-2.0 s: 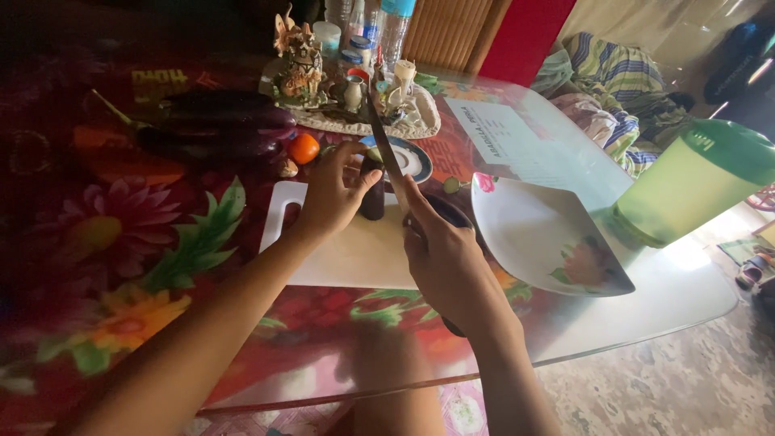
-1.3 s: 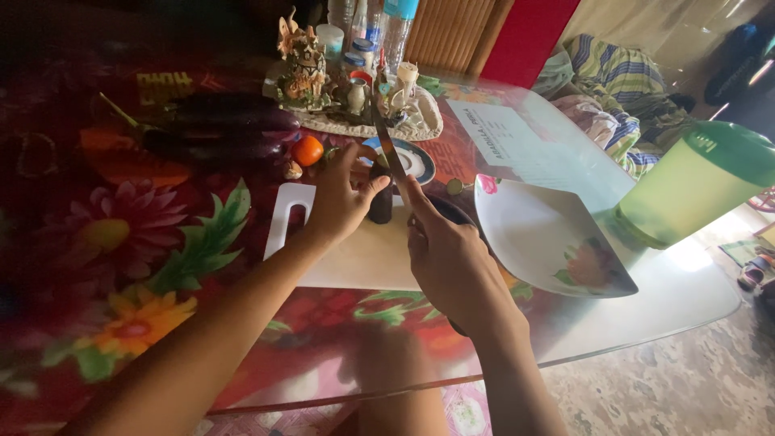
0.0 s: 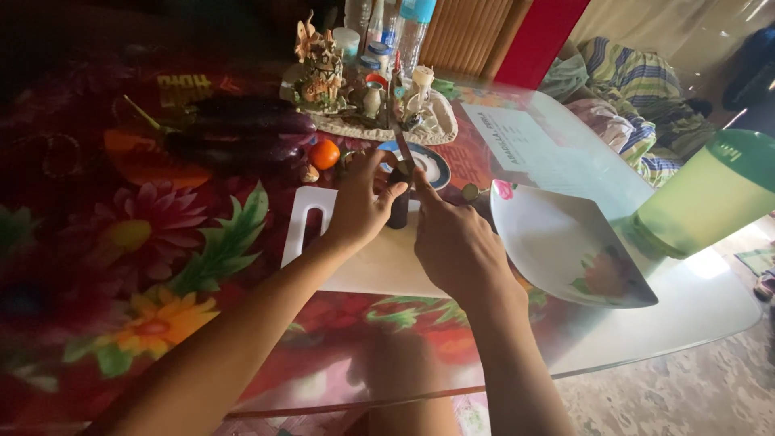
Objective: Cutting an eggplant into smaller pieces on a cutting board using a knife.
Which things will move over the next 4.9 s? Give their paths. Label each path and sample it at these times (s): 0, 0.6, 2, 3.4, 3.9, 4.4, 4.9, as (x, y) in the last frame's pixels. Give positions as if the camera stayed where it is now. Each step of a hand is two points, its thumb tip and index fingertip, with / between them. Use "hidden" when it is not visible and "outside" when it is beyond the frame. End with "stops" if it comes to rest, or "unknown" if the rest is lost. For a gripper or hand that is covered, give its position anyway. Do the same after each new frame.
kitchen knife: (406, 155) (409, 162) (403, 161) (410, 202) (410, 205) stops
left hand: (404, 184)/(395, 165) (404, 183)/(395, 162) (397, 184)/(391, 160) (400, 186)/(392, 165) (403, 185)/(391, 162) (422, 179)/(418, 148) (422, 177)/(422, 169)
right hand: (424, 216)/(418, 165) (434, 224)/(424, 175) (427, 227)/(413, 180) (420, 252)/(412, 210) (423, 255)/(412, 216) (420, 255)/(409, 214) (424, 262)/(413, 216)

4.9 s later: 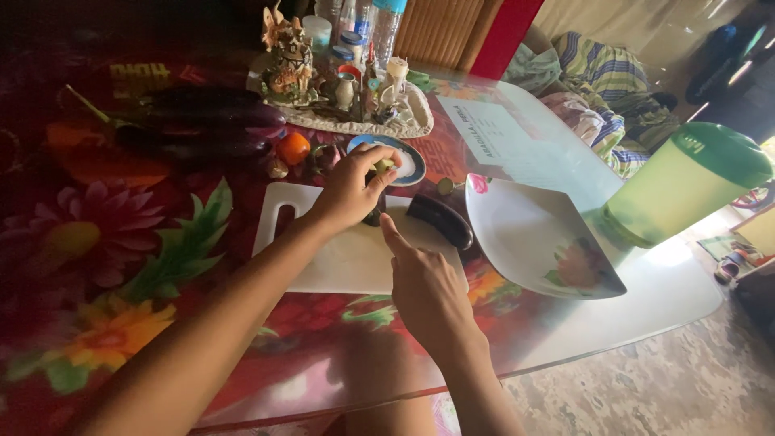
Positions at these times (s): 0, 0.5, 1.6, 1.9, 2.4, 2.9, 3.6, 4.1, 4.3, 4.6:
kitchen knife: (383, 208) (381, 213) (392, 252) (407, 267) (498, 241) (422, 167) (442, 176) (454, 177) (451, 177) (443, 179)
eggplant piece (wedges): (377, 197) (375, 199) (378, 199) (358, 177) (367, 190) (379, 212) (384, 208) (394, 203) stops
left hand: (396, 174)/(396, 165) (398, 174)/(396, 165) (396, 164)/(393, 157) (365, 126)/(361, 123) (372, 145)/(367, 145) (383, 175)/(388, 178) (373, 180)/(363, 180) (400, 214)/(371, 157) (405, 236)/(373, 173) (403, 239)/(371, 176)
right hand: (397, 262)/(386, 214) (392, 267)/(381, 219) (415, 306)/(400, 251) (446, 321)/(418, 274) (507, 288)/(501, 285) (391, 239)/(418, 224) (411, 221)/(418, 221) (418, 215)/(424, 227) (419, 215)/(423, 228) (419, 214)/(420, 223)

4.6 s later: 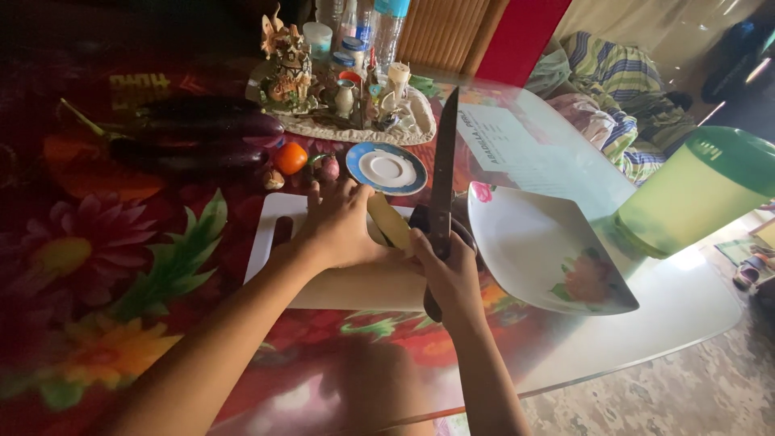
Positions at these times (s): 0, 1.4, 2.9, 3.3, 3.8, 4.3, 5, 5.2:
kitchen knife: (442, 194) (400, 230) (399, 244) (390, 231) (388, 243) (399, 265) (404, 271) (411, 283)
left hand: (401, 257)/(367, 190) (395, 256)/(355, 193) (394, 259)/(361, 206) (390, 258)/(356, 202) (388, 266)/(349, 201) (378, 257)/(358, 194) (377, 243)/(355, 193) (374, 240)/(363, 205)
right hand: (416, 231)/(418, 240) (429, 292)/(420, 237) (425, 308)/(416, 254) (411, 291)/(405, 239) (415, 310)/(408, 257) (431, 340)/(420, 277) (424, 327)/(419, 271) (432, 342)/(425, 280)

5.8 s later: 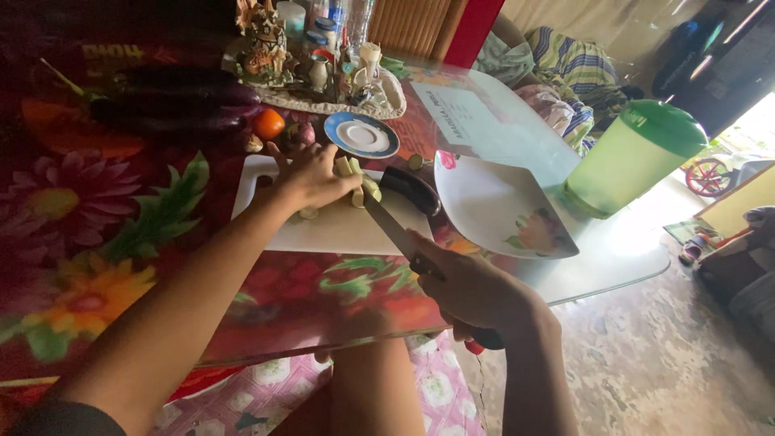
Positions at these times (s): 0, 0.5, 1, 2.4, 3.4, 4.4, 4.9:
kitchen knife: (397, 235) (389, 220) (376, 186) (374, 224) (370, 224) (400, 173) (407, 138)
eggplant piece (wedges): (358, 182) (363, 183) (364, 191) (364, 189) (364, 184) (345, 184) (335, 181)
left hand: (361, 180)/(333, 150) (355, 172)/(336, 165) (359, 177)/(339, 156) (367, 181)/(349, 149) (366, 178)/(349, 144) (346, 175)/(337, 164) (316, 172)/(277, 170)
right hand: (417, 281)/(405, 237) (400, 254)/(395, 223) (393, 232)/(382, 204) (382, 269)/(381, 214) (382, 278)/(385, 219) (395, 216)/(403, 227) (392, 185)/(408, 184)

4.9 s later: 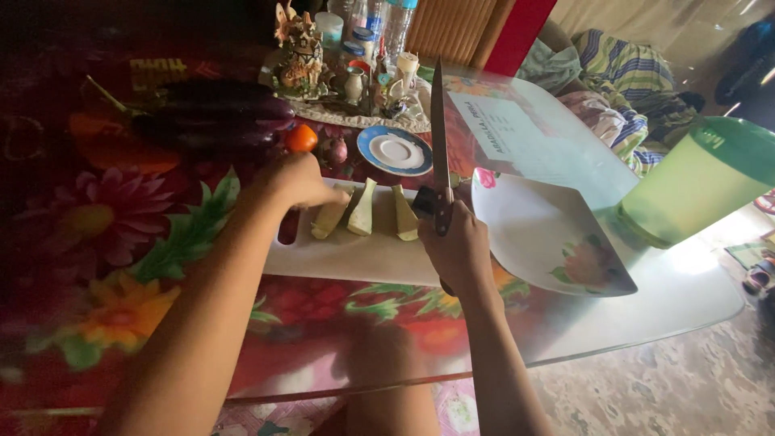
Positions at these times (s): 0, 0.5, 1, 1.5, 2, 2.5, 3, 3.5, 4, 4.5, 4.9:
kitchen knife: (441, 170) (432, 167) (422, 176) (444, 176) (425, 194) (425, 196) (415, 208) (418, 238) (417, 230) stops
eggplant piece (wedges): (362, 211) (369, 211) (381, 200) (385, 207) (384, 201) (388, 196) (383, 193) (392, 188) (419, 184) (510, 179) (568, 204)
left hand: (342, 202)/(303, 199) (368, 197)/(336, 195) (404, 223)/(351, 163) (414, 237)/(362, 169) (390, 227)/(361, 165) (380, 219)/(371, 170) (380, 209)/(366, 183) (393, 206)/(376, 181) (420, 210)/(402, 185) (504, 210)/(493, 179) (568, 230)/(553, 203)
right hand: (424, 220)/(441, 219) (409, 225)/(429, 221) (390, 238)/(414, 228) (415, 236)/(430, 227) (421, 240)/(434, 245) (421, 240)/(436, 246) (418, 250)/(428, 231) (412, 259)/(426, 229) (440, 213)/(447, 196) (515, 202)/(505, 184) (599, 225)/(582, 215)

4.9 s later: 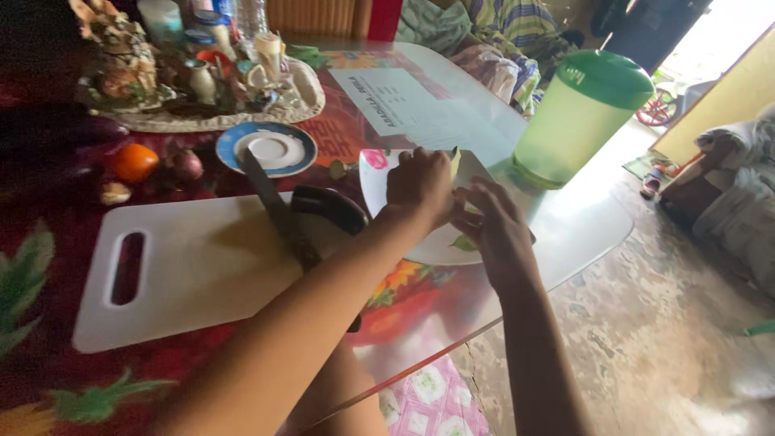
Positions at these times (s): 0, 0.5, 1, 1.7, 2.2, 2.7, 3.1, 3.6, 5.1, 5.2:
kitchen knife: (294, 236) (294, 236) (294, 236) (294, 236) (294, 236) (274, 229) (277, 229) (297, 251) (291, 238) (293, 237)
eggplant piece (wedges): (453, 170) (492, 195) (498, 205) (475, 215) stops
curved purple eggplant piece: (332, 206) (332, 206) (332, 206) (332, 206) (332, 206) (332, 206) (332, 206) (330, 206) (206, 204) (196, 209)
left hand: (458, 198)/(440, 171) (499, 207)/(481, 191) (503, 220)/(481, 187) (414, 188)/(389, 149) (246, 191)/(231, 173) (206, 210)/(190, 196) (216, 216)/(202, 203) (298, 200)/(285, 166) (209, 210)/(190, 150) (200, 212)/(169, 142)
right hand: (483, 187)/(469, 178) (555, 195)/(535, 187) (536, 199)/(525, 188) (419, 181)/(417, 165) (279, 264)/(288, 222) (283, 283)/(293, 239) (291, 272)/(296, 240) (285, 275)/(303, 245) (287, 277)/(313, 251) (287, 272)/(315, 251)

